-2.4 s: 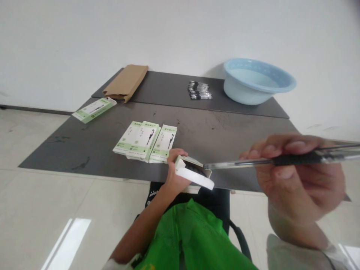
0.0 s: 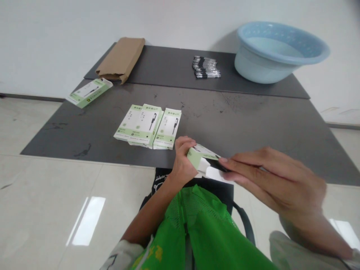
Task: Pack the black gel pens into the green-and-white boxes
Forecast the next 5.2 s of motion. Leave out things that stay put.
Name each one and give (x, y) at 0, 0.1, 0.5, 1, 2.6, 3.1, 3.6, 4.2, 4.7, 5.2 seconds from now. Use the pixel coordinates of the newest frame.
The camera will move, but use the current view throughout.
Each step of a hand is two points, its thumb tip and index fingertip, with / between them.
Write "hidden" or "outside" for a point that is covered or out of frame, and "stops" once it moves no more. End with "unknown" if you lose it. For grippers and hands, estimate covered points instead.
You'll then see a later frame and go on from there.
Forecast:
green-and-white pen box: (208, 162) (208, 162) hidden hidden (210, 159) (210, 157) (230, 161) (239, 168) (203, 149) (202, 145)
black gel pen: (218, 165) (224, 166) (224, 169) (224, 173) (226, 158) hidden hidden hidden hidden hidden
right hand: (233, 174)/(226, 168) (241, 177)/(229, 174) (242, 178)/(239, 166) (247, 178)/(223, 171) (233, 168)/(233, 166) (278, 194)/(310, 164) (198, 188)/(245, 133) (221, 199)/(223, 143) (259, 115)/(263, 104) (227, 86)/(229, 80)

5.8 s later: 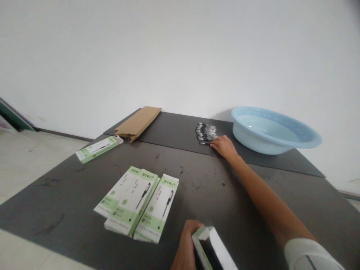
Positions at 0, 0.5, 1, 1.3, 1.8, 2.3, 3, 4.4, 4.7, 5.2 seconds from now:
green-and-white pen box: (213, 251) (211, 248) (222, 255) (219, 254) (218, 249) (218, 250) (209, 260) (213, 244) (215, 248) (215, 242)
black gel pen: (207, 143) (247, 165) hidden outside outside hidden hidden hidden hidden hidden
black gel pen: hidden hidden hidden hidden hidden hidden hidden hidden outside (215, 265)
left hand: (218, 256)/(202, 237) (220, 267)/(197, 225) (221, 269)/(201, 232) (218, 266)/(201, 235) (222, 267)/(202, 236) outside/(197, 231) outside/(193, 236) (218, 269)/(195, 227) (218, 268)/(197, 232) (217, 264)/(198, 231)
right hand: (210, 145)/(210, 141) (247, 174)/(241, 152) unknown

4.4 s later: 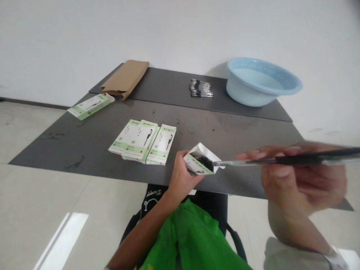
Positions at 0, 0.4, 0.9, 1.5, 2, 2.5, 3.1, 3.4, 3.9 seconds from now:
green-and-white pen box: (201, 160) (203, 162) (203, 158) (203, 160) (203, 161) (200, 158) (201, 159) (205, 161) (201, 172)
black gel pen: hidden (231, 166) (203, 156) (203, 157) (199, 159) hidden hidden hidden hidden

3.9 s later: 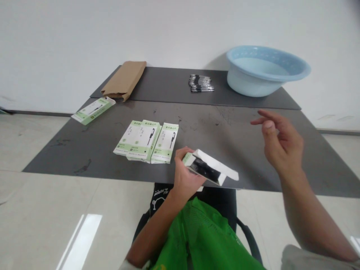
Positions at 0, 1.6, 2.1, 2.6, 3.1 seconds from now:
green-and-white pen box: (207, 168) hidden (201, 153) (206, 153) (202, 152)
black gel pen: hidden (198, 92) (244, 69) (233, 109) (221, 151)

